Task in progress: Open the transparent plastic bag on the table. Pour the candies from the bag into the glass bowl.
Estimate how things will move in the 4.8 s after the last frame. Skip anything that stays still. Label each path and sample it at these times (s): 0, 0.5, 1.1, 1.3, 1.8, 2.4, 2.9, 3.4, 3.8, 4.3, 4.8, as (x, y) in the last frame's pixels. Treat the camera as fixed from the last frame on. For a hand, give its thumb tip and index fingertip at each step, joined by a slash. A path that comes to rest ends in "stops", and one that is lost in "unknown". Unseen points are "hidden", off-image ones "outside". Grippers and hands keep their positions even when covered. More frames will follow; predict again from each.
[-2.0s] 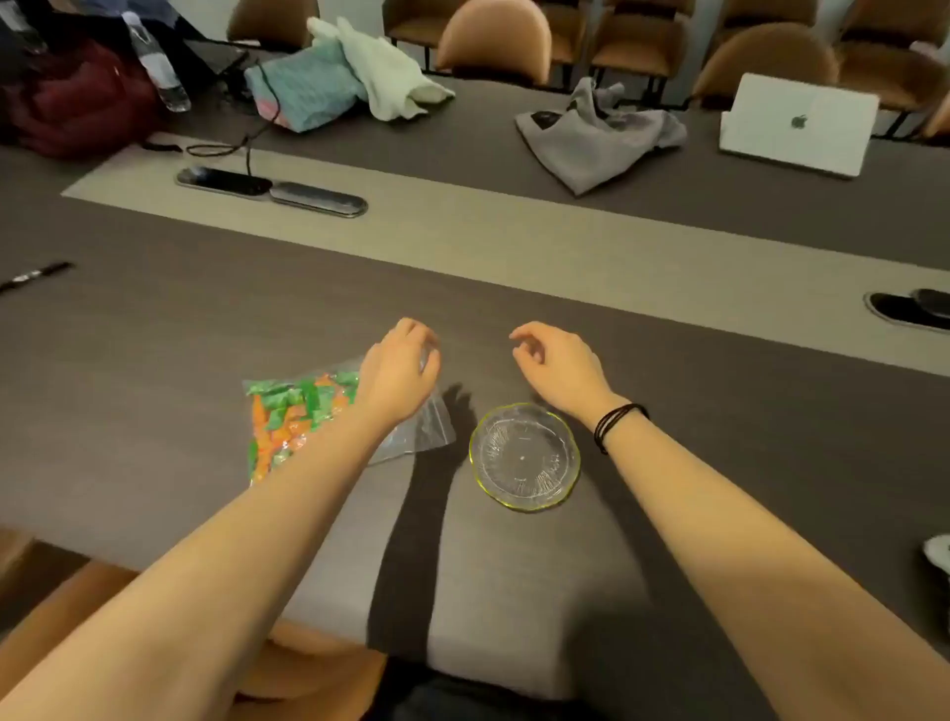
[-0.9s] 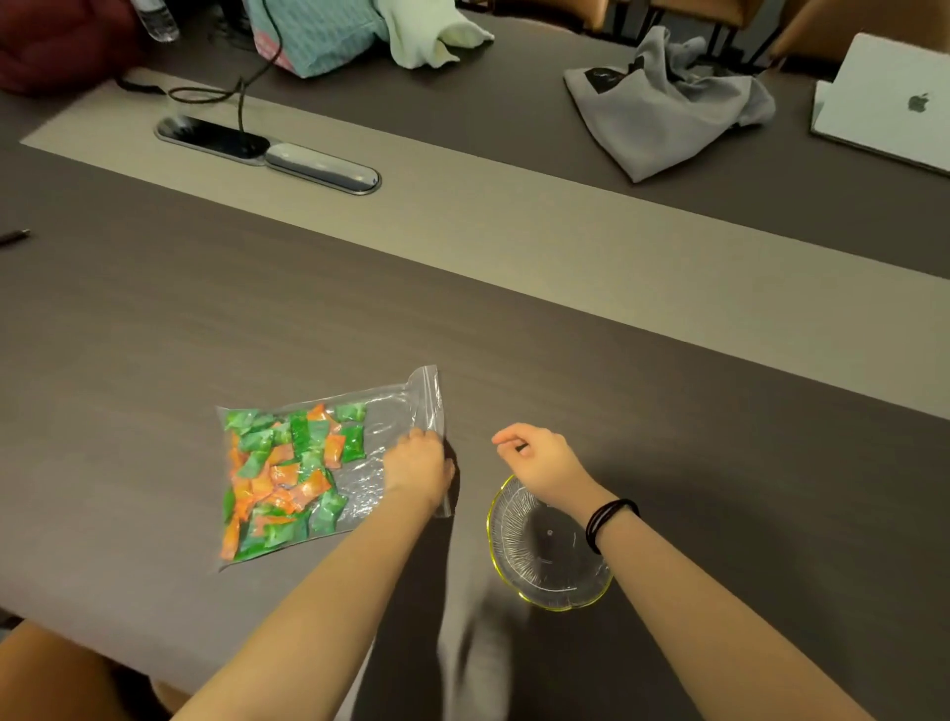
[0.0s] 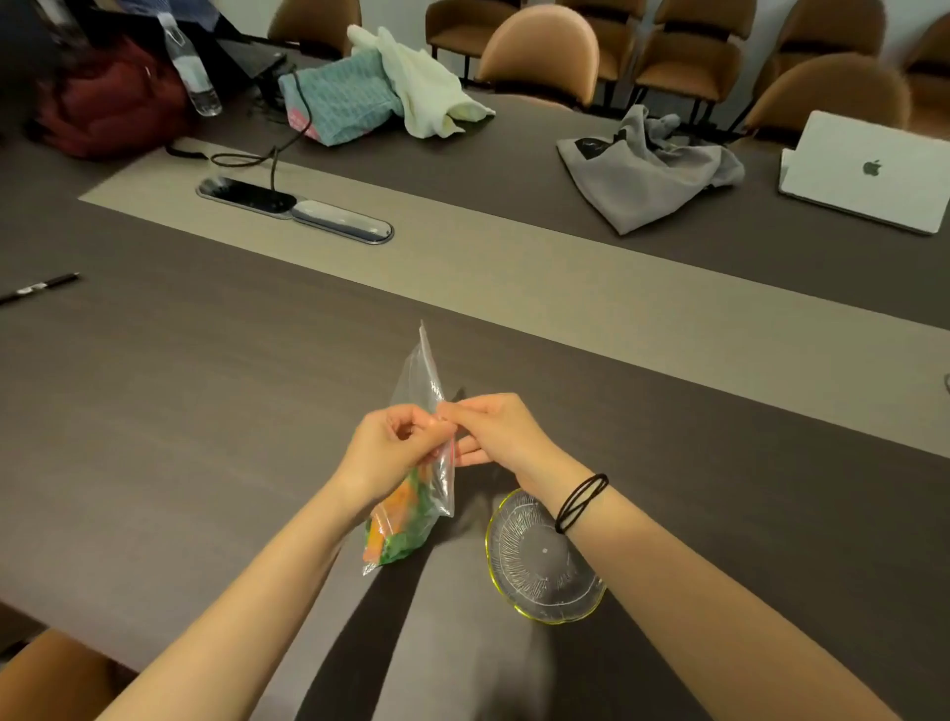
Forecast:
transparent plastic zip bag: (413, 468) (413, 473) (414, 482) (427, 493) (423, 469) (423, 473) (439, 465) (483, 454) (496, 469) (501, 493) (525, 492)
pile of green and orange candies: (399, 520) (398, 535) (401, 531) (410, 540) (401, 495) (402, 495) (401, 499) (429, 475) (442, 459) (476, 491) (521, 516)
left hand: (452, 424)/(447, 442) (434, 432)/(430, 454) (431, 427)/(433, 446) (420, 434)/(417, 463) (355, 428)/(353, 452) (358, 430)/(352, 452) (385, 462)/(371, 498) (416, 461)/(415, 462) (410, 435)/(402, 438) (434, 443)/(434, 415) (494, 448)/(488, 438)
right hand: (438, 411)/(430, 420) (448, 428)/(436, 437) (445, 440)/(433, 457) (440, 447)/(436, 467) (536, 427)/(538, 448) (494, 393)/(486, 412) (501, 395)/(493, 407) (567, 395)/(557, 403) (605, 441)/(589, 443) (595, 492)/(577, 490) (591, 514)/(581, 505)

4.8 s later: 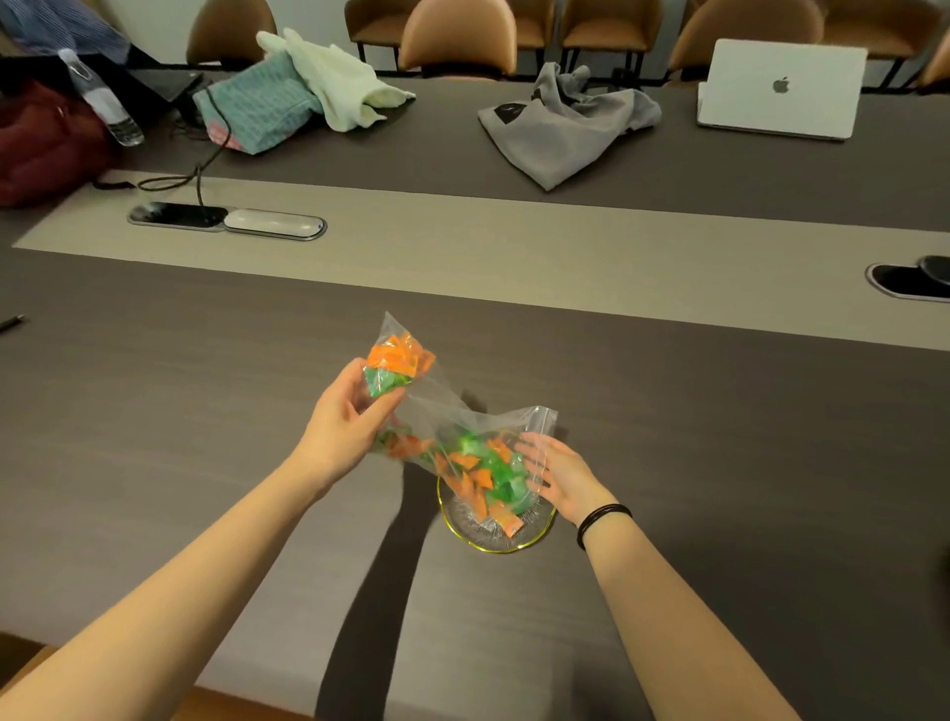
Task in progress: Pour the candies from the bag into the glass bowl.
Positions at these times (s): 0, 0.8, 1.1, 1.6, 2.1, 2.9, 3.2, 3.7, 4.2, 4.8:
transparent plastic zip bag: (445, 428) (464, 402) (468, 385) (487, 391) (496, 404) (504, 382) (510, 378) (495, 367) (496, 379) (350, 377)
pile of green and orange candies: (460, 458) (487, 477) (492, 487) stops
left hand: (402, 389)/(398, 383) (431, 351)/(411, 359) (444, 337)/(422, 337) (459, 346)/(440, 354) (460, 352)/(468, 370) (451, 345)/(446, 358) (454, 325)/(456, 330) (436, 310)/(421, 320) (436, 330)/(419, 338) (211, 321)/(228, 358)
right hand: (529, 446)/(517, 439) (516, 433)/(511, 429) (529, 423)/(518, 416) (540, 434)/(533, 424) (550, 430)/(537, 423) (564, 433)/(553, 424) (567, 434)/(558, 423) (575, 429)/(556, 417) (575, 439)/(559, 436) (594, 467)/(614, 439)

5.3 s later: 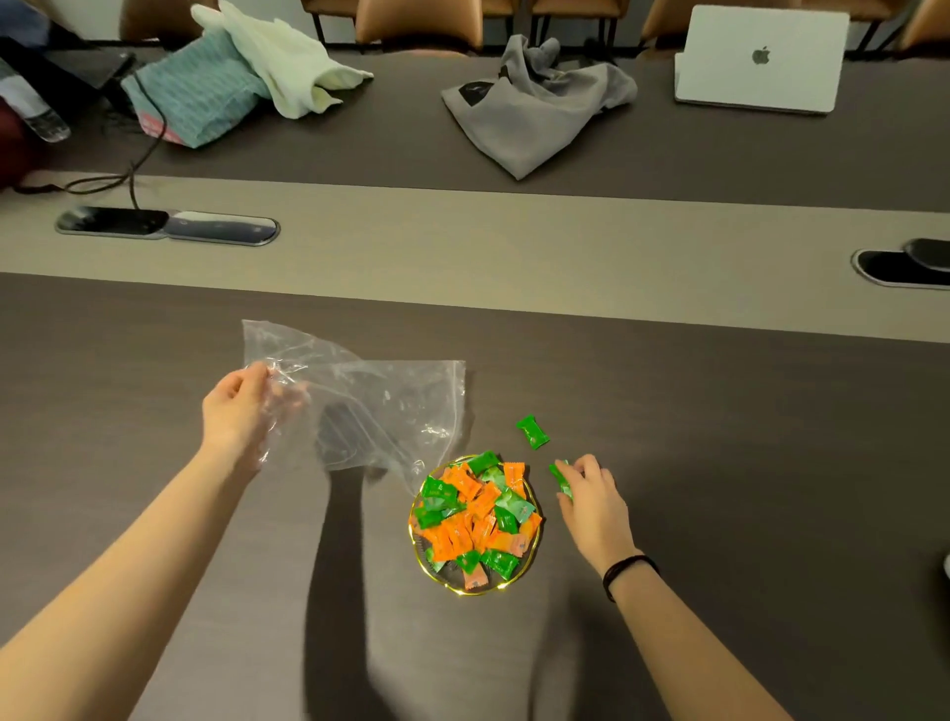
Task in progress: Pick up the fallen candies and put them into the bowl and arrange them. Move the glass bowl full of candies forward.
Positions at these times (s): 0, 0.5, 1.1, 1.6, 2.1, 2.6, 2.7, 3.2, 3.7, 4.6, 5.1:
transparent plastic zip bag: (356, 404) (391, 378) (413, 370) (388, 353) (388, 353) (388, 353) (388, 353) (389, 365) (321, 401) (313, 399) (313, 399)
gold-rimmed glass bowl: (475, 525) (475, 525) (475, 525) (475, 525) (475, 525) (475, 525) (475, 525) (475, 525) (475, 525) (478, 527) (487, 485)
pile of green and orange candies: (475, 520) (475, 520) (475, 520) (475, 520) (475, 520) (475, 520) (475, 520) (475, 520) (475, 520) (478, 525) (487, 483)
green wrapped candy: (561, 479) (553, 450) hidden hidden hidden hidden hidden hidden hidden hidden hidden
orange wrapped candy: (515, 477) (515, 477) (515, 477) (515, 477) (515, 477) (515, 477) (515, 477) (524, 432) (473, 523) hidden hidden
left hand: (274, 372)/(277, 380) (285, 327)/(299, 339) (328, 377)/(342, 319) (420, 457)/(428, 405) (476, 492)/(492, 437) (450, 465)/(475, 447) (440, 419)/(447, 396) (394, 427)/(418, 396) (345, 459)/(337, 432) (425, 550)/(439, 476) (420, 492)/(413, 442)
right hand: (564, 489)/(561, 456) (549, 468)/(546, 439) (502, 468)/(492, 448) (533, 434)/(524, 418) (481, 512)/(479, 489) (524, 496)/(519, 473) (534, 483)/(535, 459) (530, 439)/(525, 424) (493, 464)/(484, 457) (530, 530)/(527, 518) (550, 490)/(529, 493)

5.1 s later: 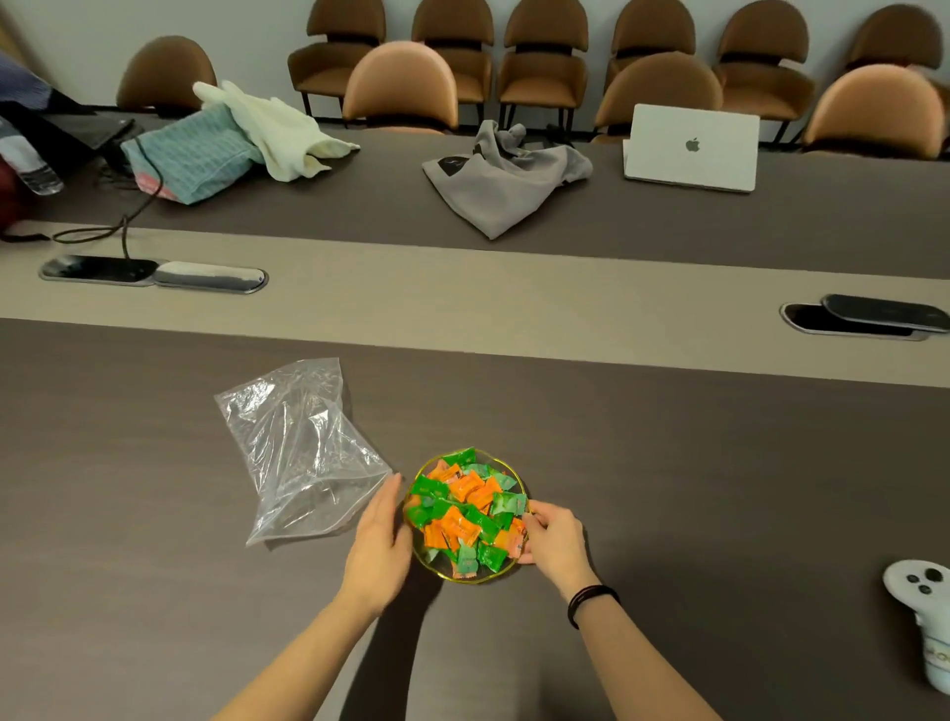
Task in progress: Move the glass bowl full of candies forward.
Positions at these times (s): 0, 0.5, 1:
gold-rimmed glass bowl: (468, 516) (494, 348) (512, 304)
pile of green and orange candies: (468, 513) (496, 332) (512, 287)
left hand: (403, 523)/(397, 475) (439, 353)/(454, 347) (469, 305)/(476, 301)
right hand: (527, 519)/(507, 522) (550, 362)/(532, 359) (551, 318)/(539, 313)

